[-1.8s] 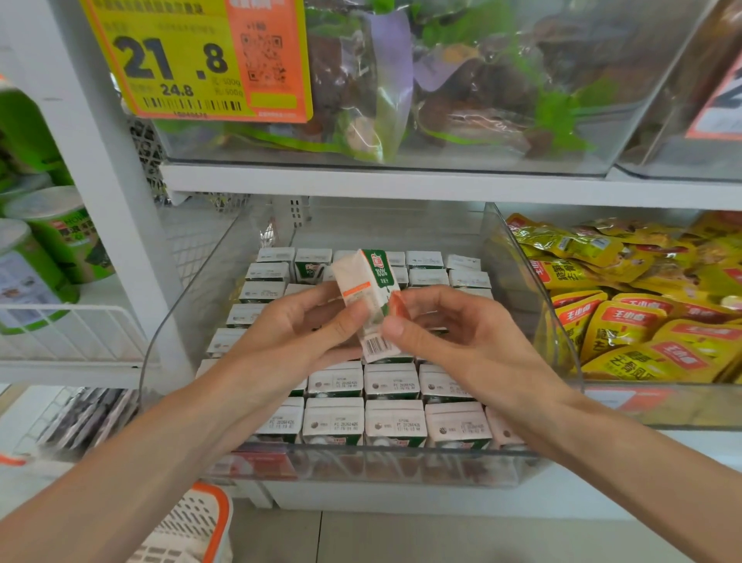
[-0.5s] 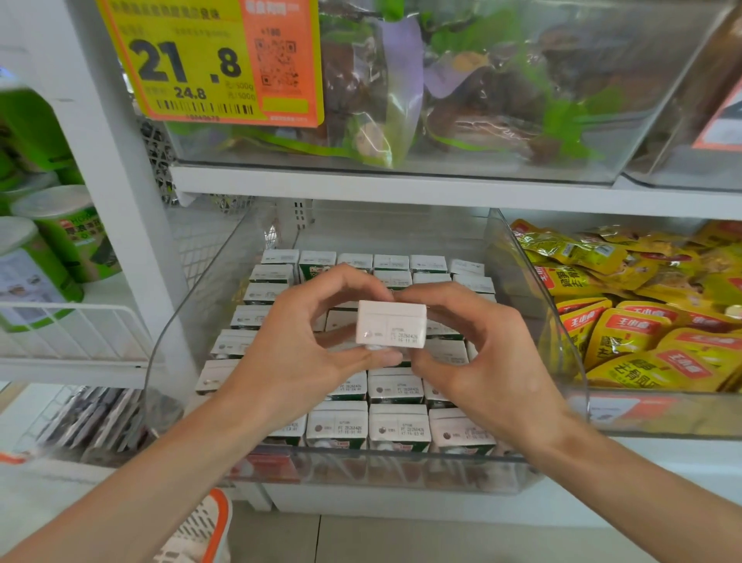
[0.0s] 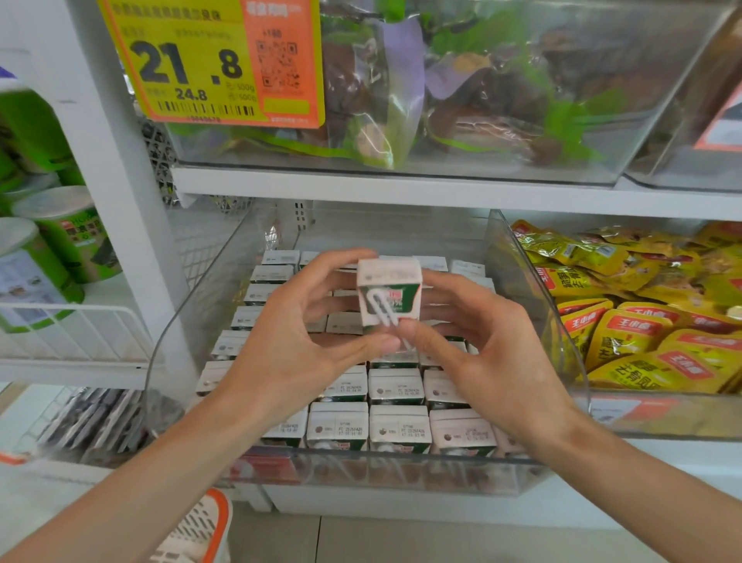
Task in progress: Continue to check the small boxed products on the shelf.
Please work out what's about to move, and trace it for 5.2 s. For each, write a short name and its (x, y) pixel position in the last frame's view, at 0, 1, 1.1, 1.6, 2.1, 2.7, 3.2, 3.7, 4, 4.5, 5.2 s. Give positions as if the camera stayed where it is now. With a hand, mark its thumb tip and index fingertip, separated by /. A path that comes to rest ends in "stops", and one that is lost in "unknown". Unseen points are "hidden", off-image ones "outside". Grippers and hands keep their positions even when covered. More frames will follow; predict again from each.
white and green juice carton with red apple picture: (390, 297) (407, 312) (397, 309) (382, 300) (323, 249) (309, 270) (311, 273) stops
white and green juice carton with red apple picture: (272, 274) (272, 274) (272, 274) (272, 274) (272, 274) (272, 274) (270, 274) (263, 255) (295, 255) (384, 317) (394, 316)
left hand: (402, 348)/(382, 254) (371, 295)/(394, 262) (369, 292)/(384, 259) (379, 334)/(369, 284) (297, 338)/(295, 306) (292, 332)/(294, 304) (290, 331)/(294, 308) (288, 327)/(290, 309) (283, 301)/(246, 258) (363, 310)/(379, 285) (368, 316)/(383, 292)
right hand: (403, 326)/(403, 271) (429, 300)/(404, 296) (423, 300)/(417, 278) (400, 322)/(397, 275) (332, 244)/(334, 213) (309, 282)/(303, 257) (274, 272)/(276, 261) (263, 252)/(273, 235) (307, 261)/(312, 229) (412, 337)/(420, 293) (424, 329)/(421, 325)

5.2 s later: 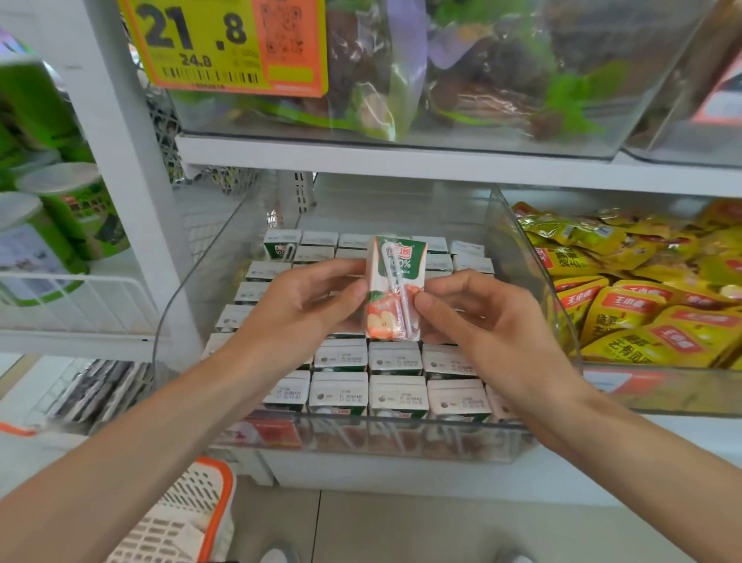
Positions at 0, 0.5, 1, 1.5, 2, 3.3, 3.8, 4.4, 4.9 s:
white and green juice carton with red apple picture: (394, 289) (377, 287) (374, 291) (380, 290) (377, 285) (378, 283) (368, 291) (383, 289) (384, 283)
left hand: (368, 289)/(384, 265) (366, 290)/(387, 283) (363, 288)/(385, 282) (364, 294)/(368, 274) (349, 282)/(360, 265) (362, 289)/(371, 263) (376, 304)/(358, 262) (390, 322)/(382, 261) (382, 291)/(357, 216)
right hand: (423, 302)/(420, 298) (409, 295)/(393, 280) (392, 303)/(392, 280) (394, 304)/(402, 290) (398, 303)/(400, 284) (394, 302)/(391, 278) (391, 309)/(389, 268) (392, 318)/(404, 279) (397, 286)/(406, 247)

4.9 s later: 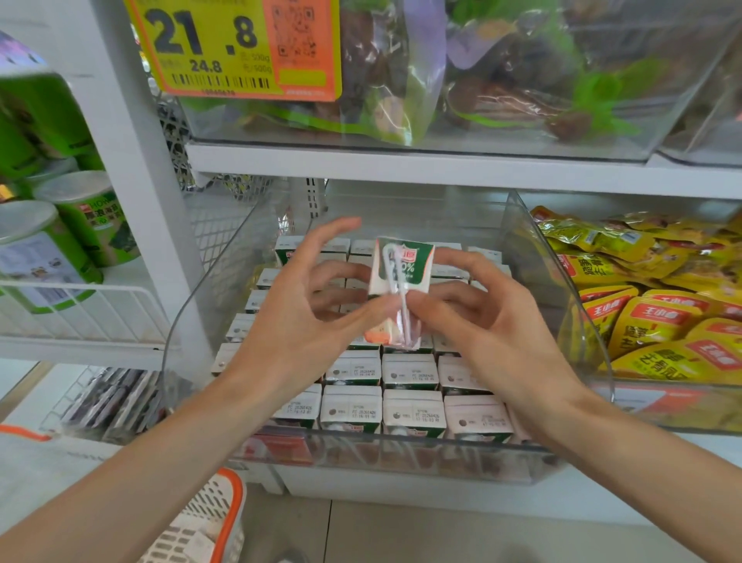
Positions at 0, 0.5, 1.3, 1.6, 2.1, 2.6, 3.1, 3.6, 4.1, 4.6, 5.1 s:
white and green juice carton with red apple picture: (399, 293) (417, 286) (382, 282) (352, 276) (286, 228) (282, 260) stops
white and green juice carton with yellow fruit picture: (291, 248) (291, 248) (291, 248) (291, 248) (291, 248) (291, 248) (292, 243) (294, 246) (293, 233) (311, 232) (382, 292)
left hand: (397, 302)/(371, 224) (382, 277)/(410, 242) (387, 301)/(384, 249) (349, 314)/(345, 251) (300, 333)/(299, 296) (300, 332)/(307, 300) (300, 325)/(307, 298) (298, 324)/(304, 288) (298, 320)/(304, 284) (289, 304)/(263, 233) (380, 312)/(383, 275)
right hand: (413, 297)/(422, 255) (440, 267)/(408, 299) (398, 282)/(417, 249) (359, 280)/(367, 243) (282, 229)/(293, 192) (293, 255)/(286, 252) (301, 239)/(307, 240) (298, 242)/(299, 239) (292, 235)/(288, 207) (314, 252)/(310, 212) (400, 312)/(408, 246)

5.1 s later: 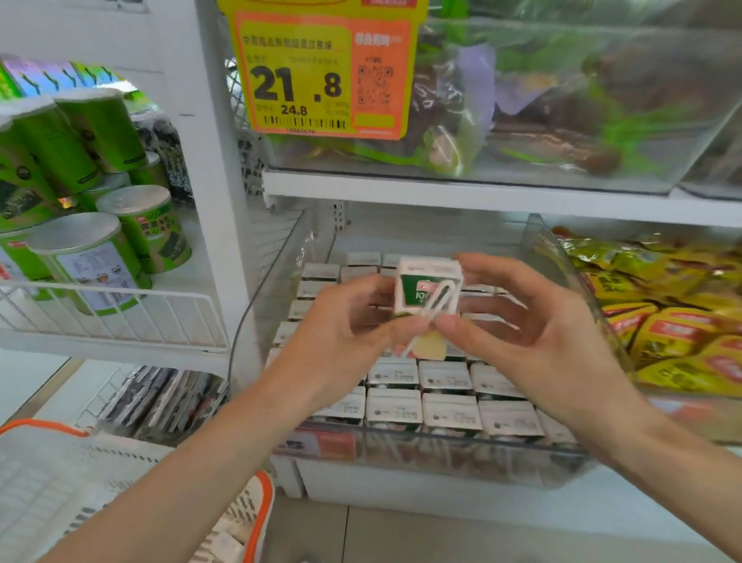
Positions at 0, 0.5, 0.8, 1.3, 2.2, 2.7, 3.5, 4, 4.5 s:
white and green juice carton with yellow fruit picture: (425, 304) (452, 321) (444, 317) (447, 316) (445, 314) (442, 316) (447, 312) (448, 305) (446, 312)
left hand: (426, 322)/(427, 289) (431, 312)/(453, 298) (422, 304)/(439, 288) (460, 319)/(469, 297) (442, 292)/(459, 295) (443, 327)/(433, 284) (427, 304)/(435, 285) (426, 309)/(434, 278) (445, 318)/(446, 291)
right hand: (451, 323)/(453, 264) (484, 326)/(484, 316) (479, 326)/(476, 322) (464, 315)/(449, 304) (472, 306)/(456, 308) (467, 316)/(453, 303) (473, 312)/(471, 311) (479, 309)/(471, 313) (457, 327)/(449, 304)

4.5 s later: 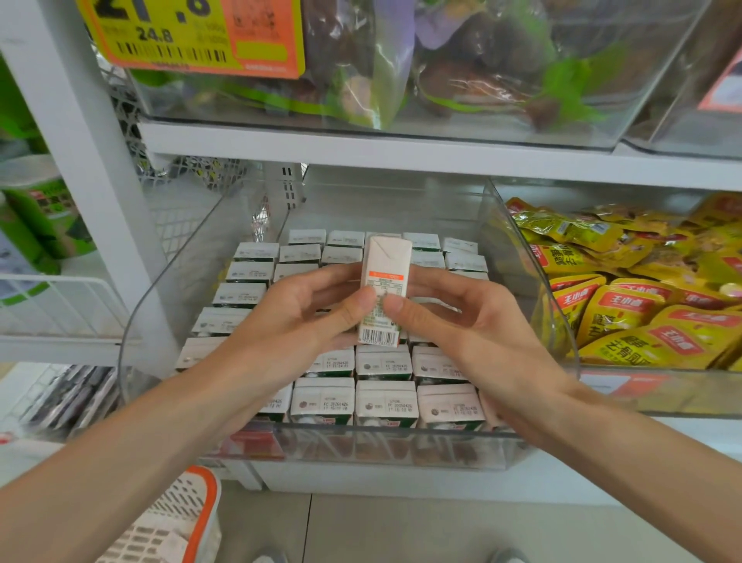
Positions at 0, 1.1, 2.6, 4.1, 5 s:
white and green juice carton with yellow fruit picture: (384, 290) (386, 289) (391, 288) (266, 234) (266, 234)
white and green juice carton with yellow fruit picture: (306, 237) (306, 237) (306, 237) (306, 237) (312, 220)
left hand: (374, 296)/(382, 267) (352, 259)/(382, 260) (361, 277)/(376, 253) (272, 300)/(278, 257) (272, 296)/(279, 257)
right hand: (388, 307)/(383, 281) (409, 270)/(389, 278) (406, 290)/(388, 267) (295, 226)/(289, 208) (310, 232)/(308, 198)

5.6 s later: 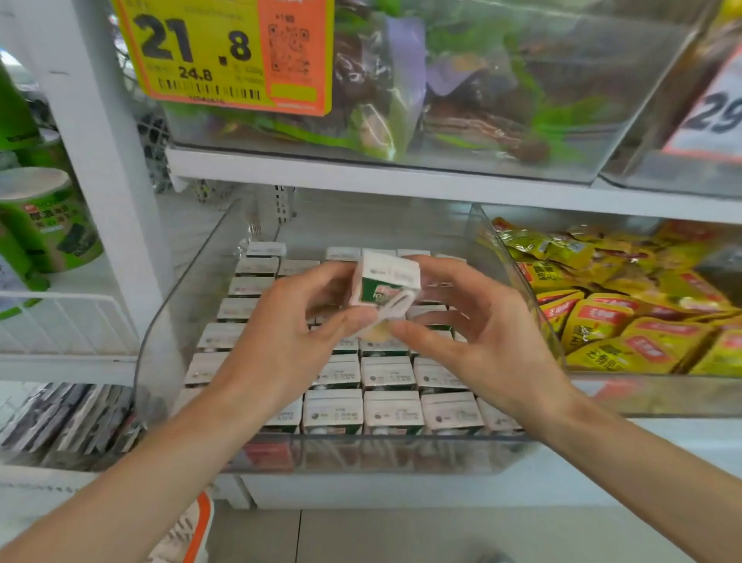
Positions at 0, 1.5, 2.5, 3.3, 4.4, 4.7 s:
left hand: (377, 313)/(385, 272) (385, 291)/(403, 282) (363, 301)/(364, 272) (380, 317)/(376, 279) (406, 330)/(380, 268) (399, 332)/(389, 262)
right hand: (396, 327)/(401, 267) (403, 300)/(388, 296) (404, 305)/(409, 287) (391, 310)/(392, 292) (382, 335)/(384, 269) (395, 329)/(393, 273)

